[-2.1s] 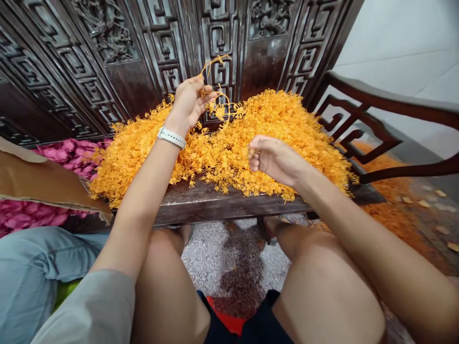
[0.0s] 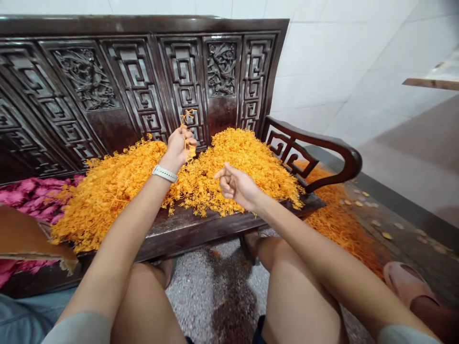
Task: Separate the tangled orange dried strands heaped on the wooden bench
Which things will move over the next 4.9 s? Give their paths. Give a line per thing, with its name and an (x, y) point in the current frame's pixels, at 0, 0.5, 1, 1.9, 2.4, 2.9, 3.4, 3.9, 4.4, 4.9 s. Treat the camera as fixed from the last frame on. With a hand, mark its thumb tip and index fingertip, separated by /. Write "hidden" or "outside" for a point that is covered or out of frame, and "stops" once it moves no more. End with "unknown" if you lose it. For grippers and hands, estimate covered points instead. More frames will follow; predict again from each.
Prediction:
orange branching sprig: (186, 134) (225, 154) (225, 120) (231, 156) (203, 129) (243, 141) (225, 132) (210, 124) (215, 123) (225, 129)
left hand: (191, 128)/(185, 128) (232, 130)/(229, 137) (230, 143)/(229, 150) (234, 148)/(229, 152) (202, 129)/(200, 136) (243, 142)/(233, 149) unknown
right hand: (222, 159)/(219, 177) (219, 161)/(224, 169) (230, 157)/(235, 162) (223, 158)/(228, 162) (194, 205)/(192, 201) (238, 148)/(239, 161) (235, 255)/(238, 252) (237, 158)/(236, 160) (241, 164)/(242, 163) (234, 162)/(233, 168)

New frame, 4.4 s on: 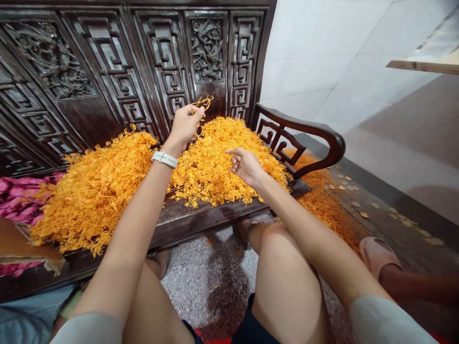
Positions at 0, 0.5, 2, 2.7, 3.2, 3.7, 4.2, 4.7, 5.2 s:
orange branching sprig: (201, 111) (212, 117) (184, 114) hidden hidden hidden hidden hidden hidden
orange branching sprig: hidden hidden hidden hidden hidden hidden hidden (181, 145) (169, 131)
left hand: (208, 104)/(201, 117) (219, 117)/(209, 125) (185, 106)/(183, 115) (212, 143)/(211, 143) (185, 168)/(178, 170) (185, 168)/(180, 167) (188, 167)/(185, 170) (181, 146)/(181, 147) (168, 132)/(169, 130)
right hand: (230, 153)/(231, 152) (222, 151)/(222, 157) (222, 155)/(221, 159) (204, 199)/(207, 201) (202, 200)/(206, 201) (200, 198)/(204, 200) (204, 206)/(205, 206) (206, 208)/(206, 203) (202, 194)/(201, 194)

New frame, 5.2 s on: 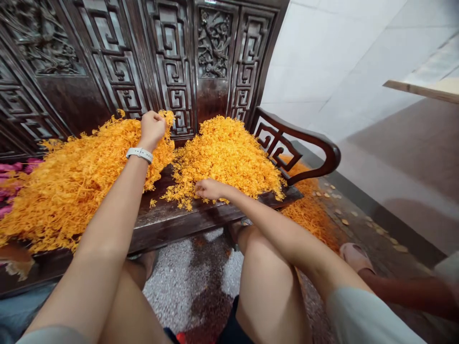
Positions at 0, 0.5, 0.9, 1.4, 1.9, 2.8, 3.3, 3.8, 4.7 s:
orange branching sprig: (166, 124) (183, 158) (176, 158) (176, 135) (196, 110) (216, 82) (201, 108) (222, 145) (220, 142)
left hand: (165, 125)/(166, 123) (182, 155)/(188, 152) (184, 155)/(171, 152) (182, 112)/(179, 127) (192, 58)/(197, 89) (181, 42)/(200, 49) (182, 75)/(195, 85) (223, 134)/(213, 138) (219, 142)/(210, 138)
right hand: (196, 194)/(195, 194) (172, 182)/(173, 164) (166, 177)/(170, 163) (172, 189)/(171, 180) (172, 196)/(166, 188) unknown

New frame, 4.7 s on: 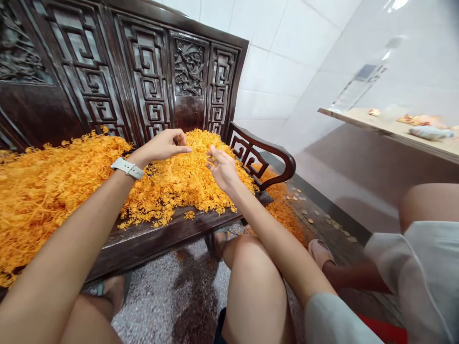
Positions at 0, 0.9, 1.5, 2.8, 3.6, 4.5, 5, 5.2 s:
orange branching sprig: (195, 153) (160, 140) (197, 153) (167, 132) (158, 134) (189, 144) (163, 136) (171, 145)
left hand: (194, 153)/(186, 149) (152, 131)/(154, 137) (204, 150)/(197, 155) (173, 125)/(162, 136) (153, 129)/(150, 137) (193, 141)/(189, 144) (167, 128)/(164, 136) (176, 139)/(173, 143)
right hand: (210, 147)/(212, 153) (202, 142)/(187, 157) (195, 151)/(199, 150) (187, 150)/(192, 152) (175, 274)/(172, 270) (190, 156)/(193, 168) (183, 161)/(179, 172) (193, 148)/(191, 152)

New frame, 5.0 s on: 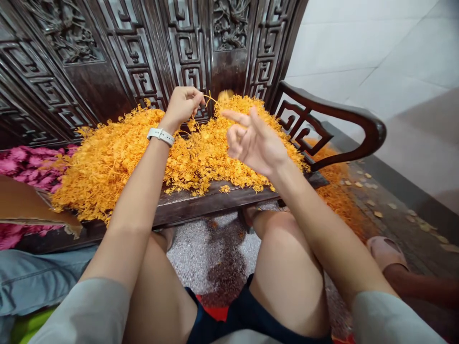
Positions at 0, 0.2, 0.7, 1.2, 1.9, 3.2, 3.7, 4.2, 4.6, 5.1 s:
orange branching sprig: (202, 105) (211, 114) (193, 98) (203, 69) (226, 115) (238, 126) (214, 95) (206, 88) (226, 126) (222, 136)
left hand: (206, 96)/(203, 105) (216, 107)/(213, 113) (209, 89)/(207, 95) (200, 51)/(201, 66) (230, 96)/(226, 112) (240, 126)/(236, 126) (210, 114)/(210, 113) (209, 102)/(205, 102) (229, 129)/(221, 129) (219, 132)/(218, 129)
right hand: (228, 129)/(222, 143) (236, 116)/(232, 122) (222, 231)/(221, 221) (236, 119)/(241, 124) (238, 116)/(240, 124) (232, 131)/(236, 135) (215, 218)/(211, 217) (235, 136)/(242, 130) (227, 130)/(240, 117) (217, 146)/(228, 155)

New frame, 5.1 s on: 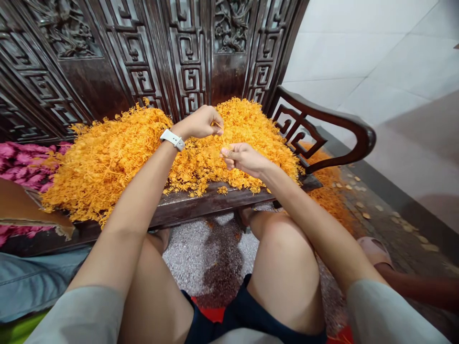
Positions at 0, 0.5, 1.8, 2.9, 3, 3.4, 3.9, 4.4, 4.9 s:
orange branching sprig: (222, 137) (218, 135) (223, 137) (183, 98) (197, 106) (207, 125) (185, 73) (206, 82) (244, 100)
left hand: (219, 133)/(219, 130) (213, 133)/(215, 132) (229, 144)/(212, 146) (181, 92)/(183, 108) (195, 97)/(196, 111) (222, 116)/(213, 126) (190, 77)/(188, 87) (204, 93)/(202, 84) (239, 108)/(235, 99)
right hand: (217, 147)/(228, 157) (220, 155)/(234, 160) (227, 129)/(231, 142) (254, 108)/(249, 117) (237, 124)/(239, 126) (206, 143)/(216, 158) (240, 283)/(246, 275) (252, 126)/(246, 131) (249, 127)/(247, 130)

